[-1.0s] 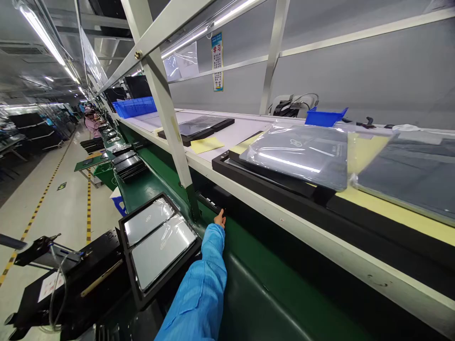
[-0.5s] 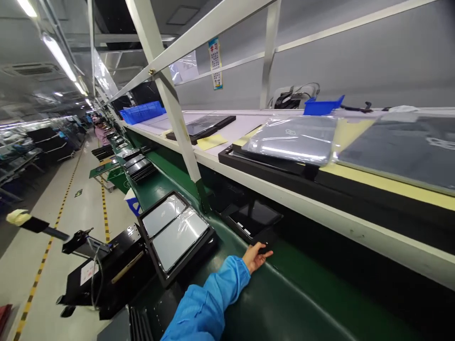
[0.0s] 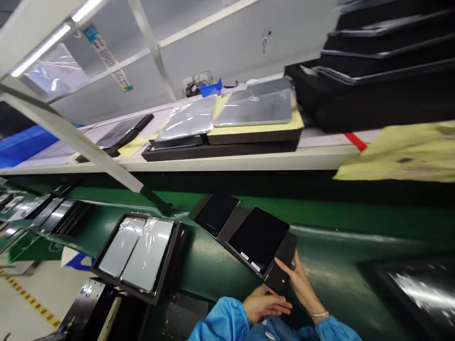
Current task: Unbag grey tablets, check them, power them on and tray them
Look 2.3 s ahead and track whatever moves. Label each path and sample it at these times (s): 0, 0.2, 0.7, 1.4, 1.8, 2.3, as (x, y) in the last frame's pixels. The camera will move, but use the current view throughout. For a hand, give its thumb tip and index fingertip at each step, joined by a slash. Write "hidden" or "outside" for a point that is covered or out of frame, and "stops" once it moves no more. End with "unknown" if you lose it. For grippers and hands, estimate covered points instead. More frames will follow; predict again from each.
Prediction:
black foam tray: (238, 234) (248, 241) (249, 241) (262, 275) (258, 275) (258, 275)
bagged tablet with white labels: (258, 240) (270, 247) (271, 248) (297, 280) (292, 270) (300, 278)
bagged tablet with black screen: (216, 214) (222, 221) (223, 224) (233, 265) (230, 262) (218, 262)
left hand: (291, 301)/(282, 298) (281, 296)/(280, 297) (209, 214)/(202, 212) (208, 259)/(200, 256) (250, 266)/(240, 247) (221, 263)/(219, 238)
right hand: (275, 257)/(291, 244) (292, 270)/(309, 255) (296, 270)/(313, 251) (325, 283)/(333, 265) (259, 266)/(272, 243) (280, 269)/(289, 247)

